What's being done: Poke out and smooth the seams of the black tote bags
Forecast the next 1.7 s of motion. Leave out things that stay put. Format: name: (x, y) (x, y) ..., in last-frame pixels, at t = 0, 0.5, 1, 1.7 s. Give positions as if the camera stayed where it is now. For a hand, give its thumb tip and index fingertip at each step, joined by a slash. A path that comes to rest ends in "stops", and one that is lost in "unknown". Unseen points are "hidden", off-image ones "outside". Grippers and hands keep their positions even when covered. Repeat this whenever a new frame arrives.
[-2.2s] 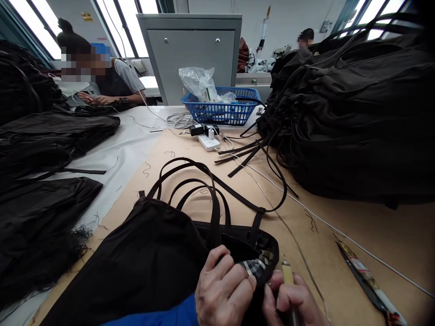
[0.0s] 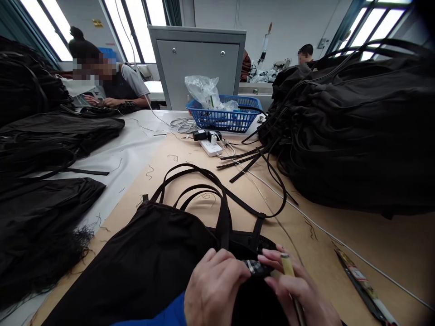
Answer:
black tote bag with plaid lining: (167, 267) (176, 255) (179, 253) (189, 247)
metal pen-shaped tool with yellowish tip: (294, 290) (290, 272) (290, 273) (297, 278)
left hand: (240, 268)/(250, 281) (239, 256)/(245, 245) (238, 251)/(247, 245) (240, 232)/(250, 218)
right hand: (278, 286)/(275, 299) (270, 262)/(274, 272) (268, 259)/(273, 269) (272, 255)/(276, 268)

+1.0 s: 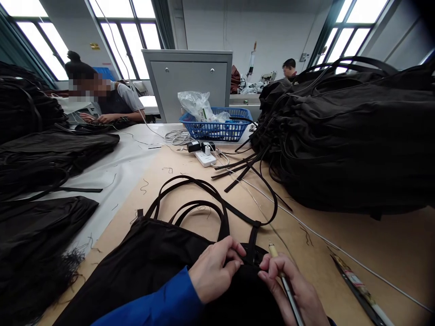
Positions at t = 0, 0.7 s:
black tote bag with plaid lining: (173, 272) (183, 264)
left hand: (234, 265)/(243, 257) (232, 244)/(242, 230)

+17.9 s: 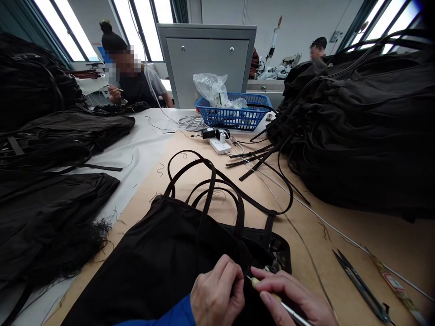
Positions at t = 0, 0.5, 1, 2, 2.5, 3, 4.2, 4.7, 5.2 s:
black tote bag with plaid lining: (173, 267) (173, 267) (182, 260) (192, 249) (188, 249) (187, 251) (184, 251) stops
metal pen-shaped tool with yellowish tip: hidden hidden (297, 285) (304, 277) (315, 278) (316, 281) (313, 276) stops
left hand: (235, 276)/(241, 285) (232, 271)/(239, 281) (262, 294)/(280, 299) (255, 242)/(267, 234) (259, 253)/(269, 239) (262, 246)/(263, 255) (259, 244)/(262, 254) stops

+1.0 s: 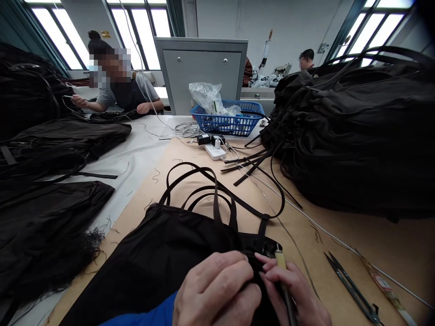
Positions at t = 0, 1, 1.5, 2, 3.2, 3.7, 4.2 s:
black tote bag with plaid lining: (173, 267) (186, 257) (181, 257) (181, 259) (178, 259) stops
metal pen-shaped tool with yellowish tip: (286, 289) (295, 282) (304, 281) (305, 284) (303, 280) stops
left hand: (246, 297)/(264, 301) (248, 248)/(259, 239) (252, 259)/(262, 244) (255, 251)/(257, 260) (252, 249)/(255, 259) stops
right hand: (268, 277)/(264, 279) (282, 267)/(278, 268) (289, 261)/(274, 258) (275, 260)/(269, 264) (268, 261)/(263, 260) stops

